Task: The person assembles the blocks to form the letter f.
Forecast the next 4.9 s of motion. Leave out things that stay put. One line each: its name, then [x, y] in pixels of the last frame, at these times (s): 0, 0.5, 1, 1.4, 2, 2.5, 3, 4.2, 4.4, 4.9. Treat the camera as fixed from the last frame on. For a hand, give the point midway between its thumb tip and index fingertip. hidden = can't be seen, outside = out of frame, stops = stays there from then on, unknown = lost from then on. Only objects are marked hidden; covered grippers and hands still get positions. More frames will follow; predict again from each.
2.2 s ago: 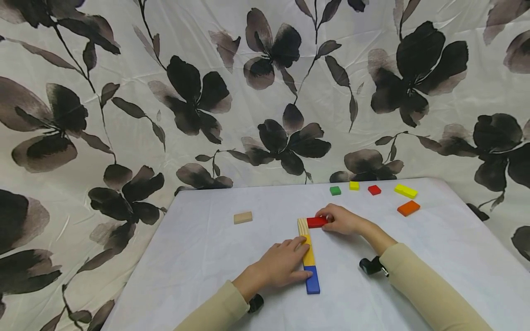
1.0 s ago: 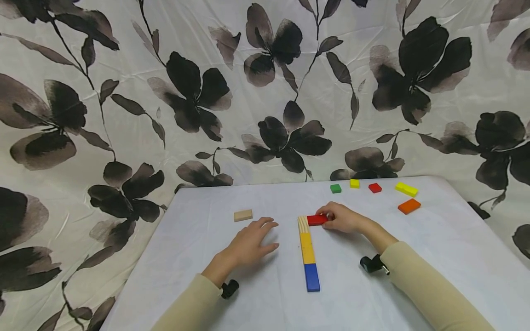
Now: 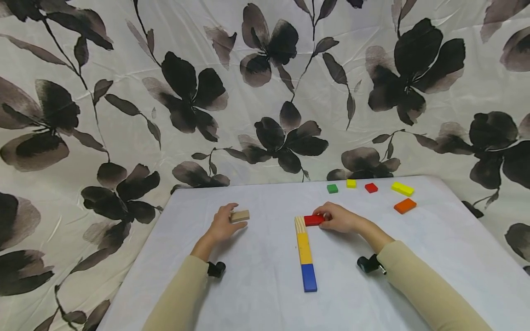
plain tan wooden block: [240, 216] [240, 215] [240, 216] [242, 218] [256, 218] [267, 220] [275, 222] [284, 223] stops
left hand: [234, 212] [232, 214] [233, 216] [236, 218] [250, 219] [260, 221] [268, 222] [277, 223] stops

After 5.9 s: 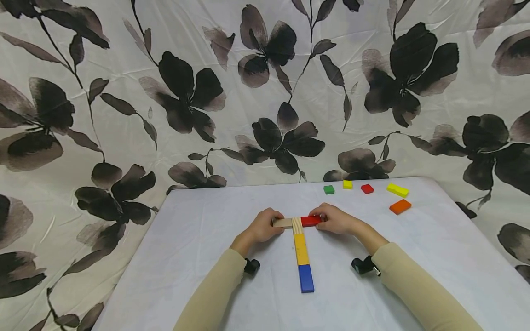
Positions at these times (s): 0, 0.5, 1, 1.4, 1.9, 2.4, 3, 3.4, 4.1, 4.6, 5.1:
left hand: [277, 223] [276, 223] [277, 223] [276, 223] [272, 223] [269, 226] [273, 234] [281, 240] [294, 249] [297, 252] unknown

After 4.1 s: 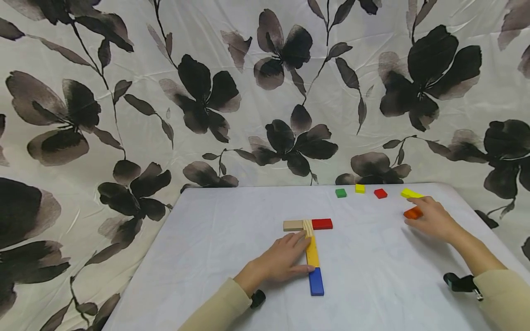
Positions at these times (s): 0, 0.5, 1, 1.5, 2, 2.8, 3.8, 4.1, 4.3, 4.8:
orange rectangular block: [413, 213] [413, 213] [413, 213] [415, 213] [415, 212] [413, 213] [378, 207] [370, 208] [361, 207] [347, 207]
right hand: [396, 210] [409, 211] [410, 214] [410, 214] [410, 213] [407, 215] [369, 209] [362, 208] [352, 208] [340, 207]

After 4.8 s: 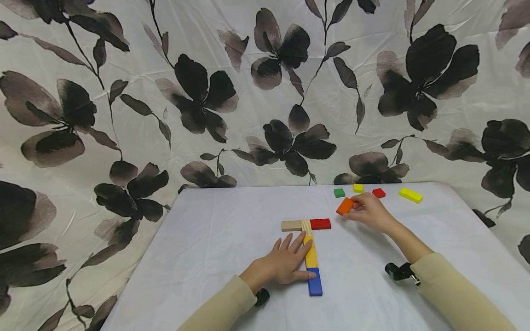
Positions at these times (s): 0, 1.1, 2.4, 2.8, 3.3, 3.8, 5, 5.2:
orange rectangular block: [345, 207] [321, 206] [311, 210] [308, 210] [307, 210] stops
right hand: [338, 207] [313, 206] [303, 206] [301, 205] [300, 206] stops

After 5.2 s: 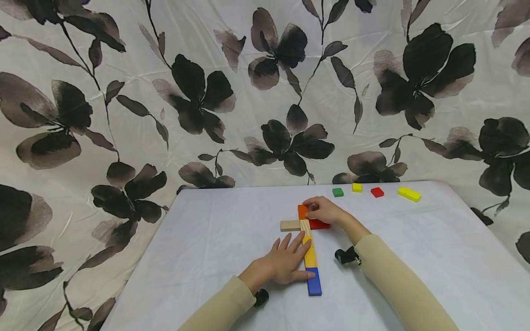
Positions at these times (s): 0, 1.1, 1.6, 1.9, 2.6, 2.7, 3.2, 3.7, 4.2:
right hand: [296, 208] [295, 208] [296, 208] [296, 208] [296, 207] [296, 207] [298, 206] [307, 208] [322, 209]

